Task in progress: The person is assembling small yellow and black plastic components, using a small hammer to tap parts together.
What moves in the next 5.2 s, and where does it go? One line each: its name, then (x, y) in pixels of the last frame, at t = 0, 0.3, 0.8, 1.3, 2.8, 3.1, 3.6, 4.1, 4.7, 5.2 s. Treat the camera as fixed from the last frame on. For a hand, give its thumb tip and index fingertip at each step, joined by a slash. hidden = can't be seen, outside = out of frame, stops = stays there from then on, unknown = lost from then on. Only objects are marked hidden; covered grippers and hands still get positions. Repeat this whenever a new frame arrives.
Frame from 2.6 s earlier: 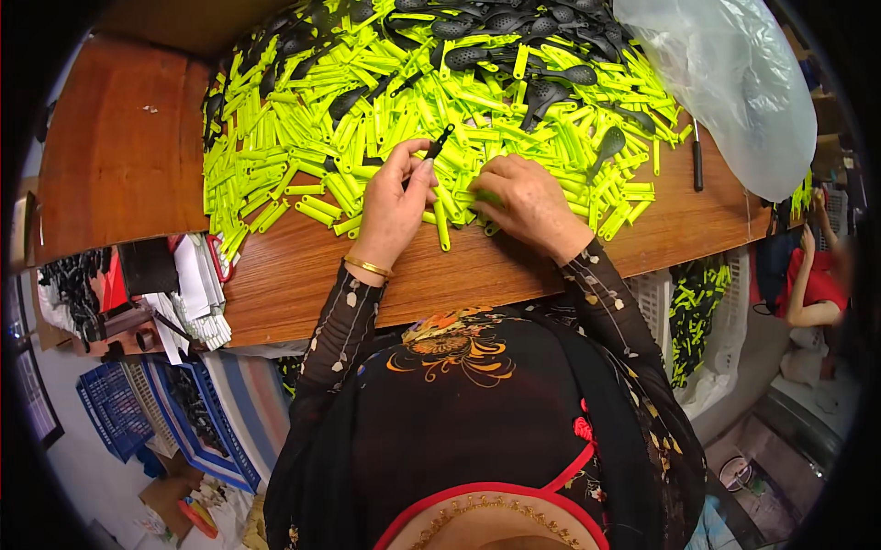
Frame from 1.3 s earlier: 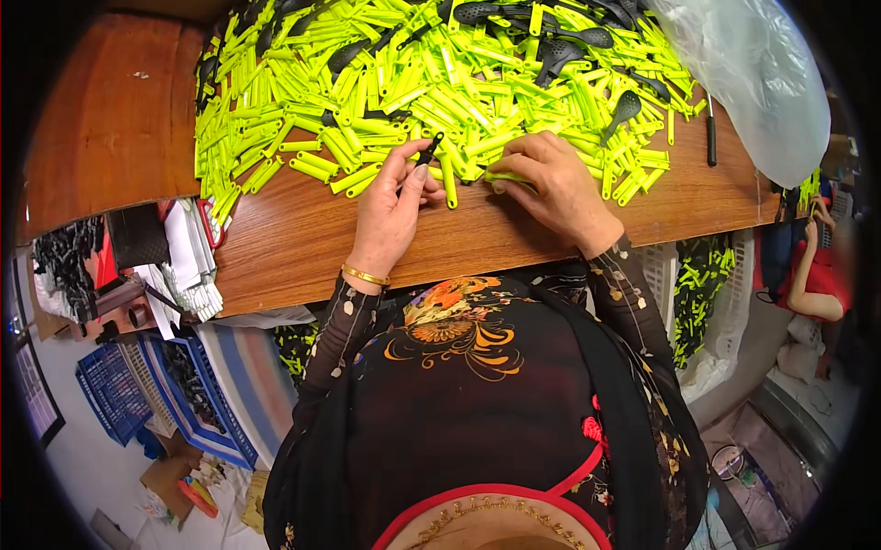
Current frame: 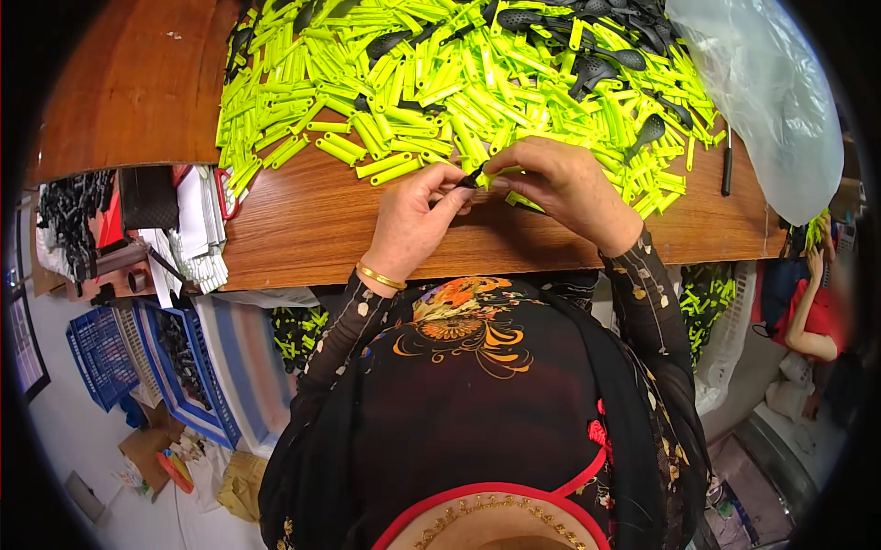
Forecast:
black toy spoon: (467, 181) (456, 194) (473, 205) (457, 245) (350, 187) stops
yellow plastic handle: (485, 179) (482, 190) (485, 202) (470, 243) (418, 231) stops
black toy slotted utensil: hidden hidden hidden hidden (428, 48) (449, 135) (482, 182) (498, 190) (491, 198) (449, 224)
yellow plastic handle: hidden hidden hidden hidden hidden hidden (503, 175) (510, 189) (509, 194) (484, 226)
left hand: (466, 193)/(470, 180) (468, 193)/(469, 180) (475, 214)/(476, 200) (476, 251)/(464, 242) (408, 56)/(402, 49) (428, 162)/(444, 132) (451, 195)/(482, 163) (462, 212)/(498, 178) (461, 215)/(485, 189) (431, 224)/(451, 207)
right hand: (500, 186)/(493, 169) (502, 196)/(492, 180) (498, 203)/(498, 192) (483, 242)/(475, 227) (505, 171)/(500, 161) (511, 150)/(495, 124) (525, 176)/(495, 151) (523, 193)/(519, 174) (513, 206)/(510, 185) (523, 182)/(529, 169)

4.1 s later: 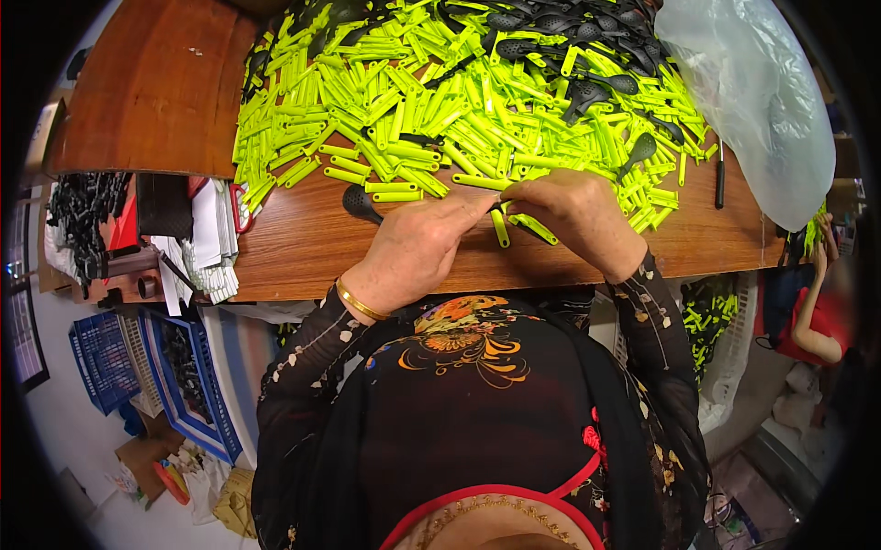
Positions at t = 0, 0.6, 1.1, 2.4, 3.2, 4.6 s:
black toy slotted utensil: (493, 205) (488, 214) (450, 241) hidden (333, 176) (333, 176)
yellow plastic handle: (505, 206) (504, 209) (482, 243) hidden (395, 193) (395, 193)
black toy spoon: (640, 150) (640, 150) (640, 150) (641, 148) (529, 174) (519, 198)
left hand: (462, 230)/(495, 198) (461, 232)/(483, 208) (434, 243)/(453, 226) (625, 143)/(639, 146) (523, 182)/(537, 160) (500, 213)/(520, 188)
right hand: (519, 212)/(515, 195) (509, 223)/(506, 204) (519, 202)/(525, 190) (491, 202)/(479, 178) (569, 177)/(553, 155) (541, 204)/(538, 192)

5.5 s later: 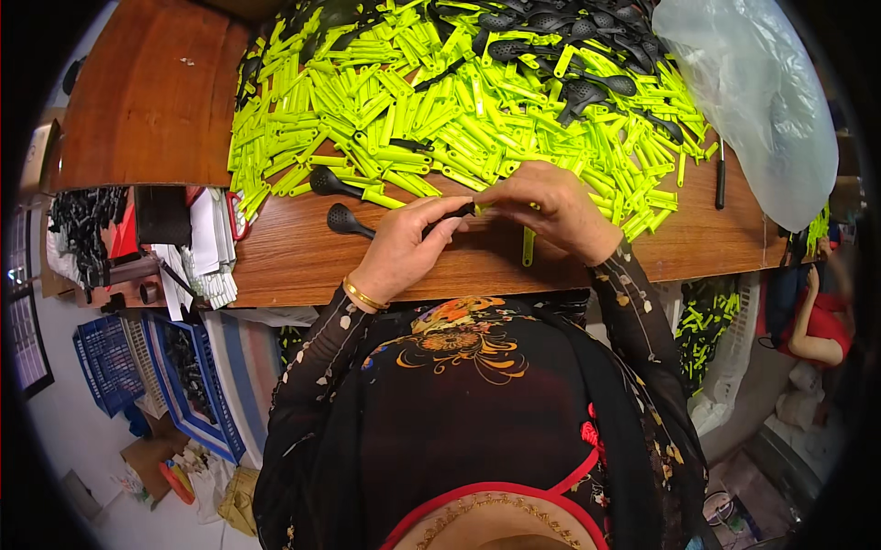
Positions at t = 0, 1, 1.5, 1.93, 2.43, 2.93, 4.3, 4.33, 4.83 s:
black toy spoon: (452, 216) (468, 223) (438, 240) (359, 204) (351, 211) stops
yellow plastic handle: (479, 209) (485, 215) (474, 240) (396, 196) stops
black toy skimmer: (409, 144) (409, 144) (409, 144) (428, 127) (492, 146) (491, 177) (492, 200) (491, 200) (502, 216)
yellow plastic handle: hidden hidden hidden hidden hidden (535, 182) (523, 187) (522, 187) (509, 214)
left hand: (453, 223)/(470, 200) (464, 231)/(473, 206) (445, 243)/(448, 227) (398, 197)/(398, 172) (484, 165)/(492, 145) (482, 189)/(490, 172) (508, 204)/(507, 187) (509, 204)/(505, 187) (504, 226)/(498, 212)
right hand: (497, 210)/(490, 199) (497, 214)/(494, 201) (457, 179)/(456, 171) (455, 130)/(454, 122) (544, 169)/(537, 155) (545, 184)/(542, 176) (531, 192)/(528, 177) (529, 192)/(526, 176) (519, 215)/(509, 195)

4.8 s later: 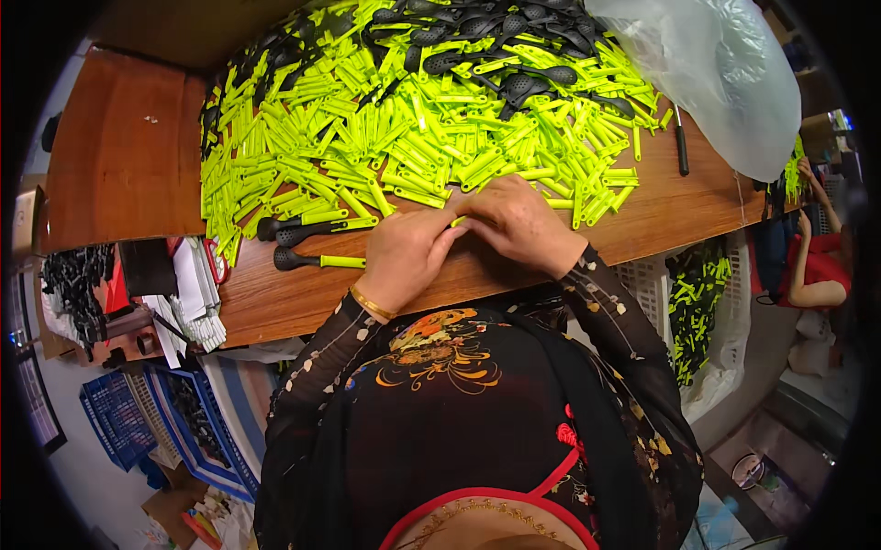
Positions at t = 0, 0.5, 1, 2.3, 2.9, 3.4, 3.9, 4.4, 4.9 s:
black toy skimmer: (452, 224) (300, 209) (300, 219) stops
yellow plastic handle: (460, 221) (374, 225) (360, 206) stops
black toy slotted spoon: (520, 87) (503, 86) (494, 217) (462, 197) (446, 223) (412, 218) (339, 240) stops
yellow plastic handle: hidden hidden hidden (490, 182) (486, 189) (449, 207) (429, 198) hidden hidden
black toy spoon: hidden hidden (527, 87) (527, 87) (527, 87) (527, 87) (522, 92) (470, 162) (470, 152)
black toy skimmer: hidden hidden (515, 95) (515, 95) (515, 95) (515, 95) (515, 96) (480, 186) (481, 166)
left hand: (460, 233)/(454, 222) (363, 227)/(372, 200) (476, 215)/(485, 193) (461, 211)/(469, 196) (466, 219)/(469, 207) (426, 223)/(428, 213) (435, 215)/(447, 185) (452, 176)/(475, 142) (447, 181)/(472, 140)
right hand: (475, 221)/(462, 203) (499, 94)/(503, 84) (506, 217)/(492, 199) (482, 191)/(482, 178) (472, 204)/(472, 185) (501, 150)/(498, 126) (529, 103)/(507, 89) (499, 182)/(471, 171) (511, 172)/(502, 125)

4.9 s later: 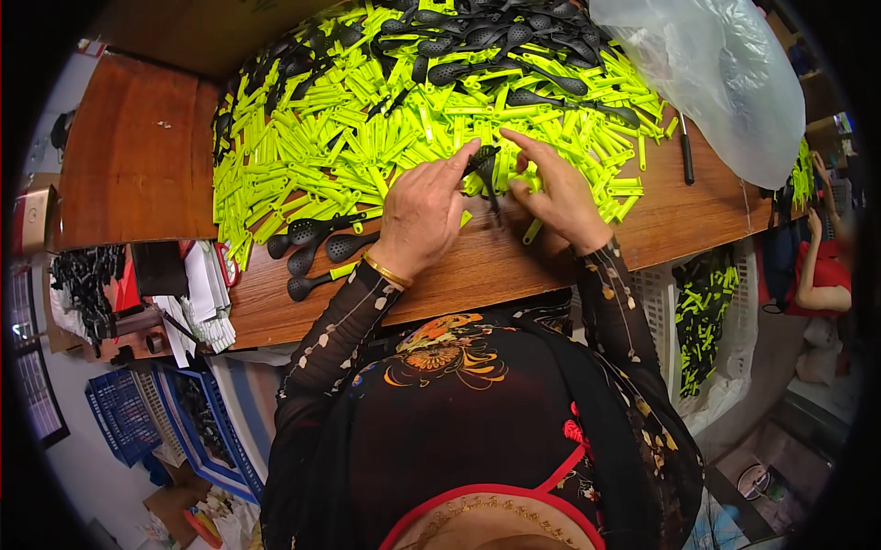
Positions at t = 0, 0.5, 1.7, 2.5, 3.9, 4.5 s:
black toy spoon: (474, 162) (470, 186) (467, 233) (377, 226) stops
black toy skimmer: (487, 172) (487, 172) (487, 172) hidden (476, 216) (462, 240)
yellow plastic handle: (518, 187) (509, 201) (481, 226) hidden hidden hidden
yellow plastic handle: hidden hidden hidden hidden (490, 217) (476, 232)
left hand: (452, 190)/(476, 151) (457, 196)/(473, 199) (477, 239)/(475, 221) (467, 250)/(500, 199) (474, 223)/(481, 205) (477, 246)/(473, 225)
right hand: (515, 182)/(506, 135) (512, 212)/(498, 191) (491, 227)/(492, 214) (491, 236)/(478, 223) (502, 219)/(503, 209) (484, 231)/(483, 218)

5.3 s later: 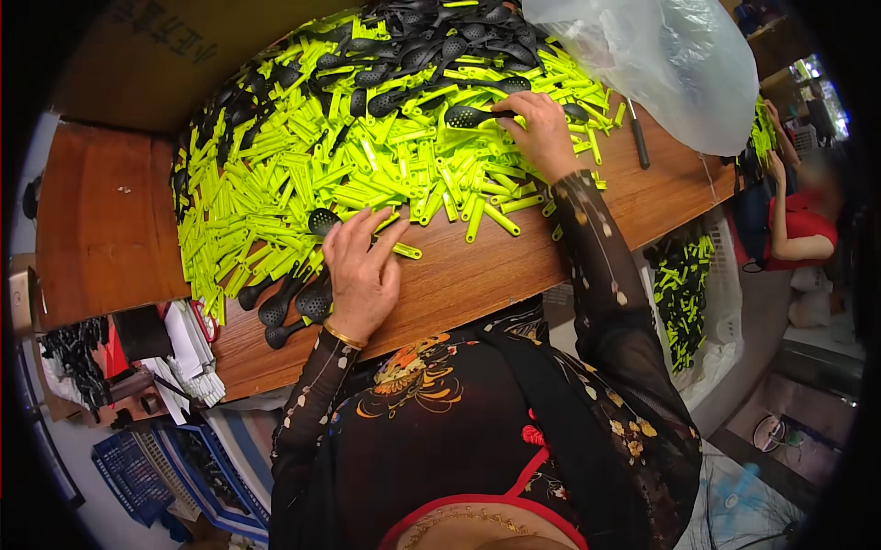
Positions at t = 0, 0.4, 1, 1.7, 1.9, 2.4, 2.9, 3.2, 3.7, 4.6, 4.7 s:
black toy slotted spoon: (472, 117) (448, 225) (429, 229) (434, 238) (436, 242) (431, 261) (408, 242) hidden hidden hidden hidden
yellow plastic handle: hidden hidden (492, 207) (463, 246) (466, 246) (447, 248) (437, 236) hidden hidden hidden hidden
black toy slotted spoon: hidden hidden (387, 102) (387, 102) (387, 102) (387, 102) (387, 102) (387, 102) (378, 100) (371, 253) (371, 253)
black toy slotted spoon: hidden hidden hidden hidden hidden hidden hidden hidden hidden (329, 99) (327, 119)
left hand: (389, 253)/(401, 219) (442, 243)/(439, 213) (429, 240)/(434, 223) (432, 245)/(436, 230) (434, 246)/(439, 227) (436, 261)/(439, 244) (400, 250)/(413, 226) (399, 210)/(412, 177) (430, 103)/(430, 98) (331, 97)/(322, 79) (308, 121)/(293, 105)
right hand: (501, 124)/(496, 114) (474, 235)/(469, 214) (502, 210)/(506, 200) (470, 238)/(467, 227) (471, 235)/(468, 222) (460, 244)/(454, 232) (516, 199)/(523, 186) (509, 194)/(514, 186) (486, 198)/(488, 187) (488, 188)/(481, 172) (476, 178)/(469, 167)

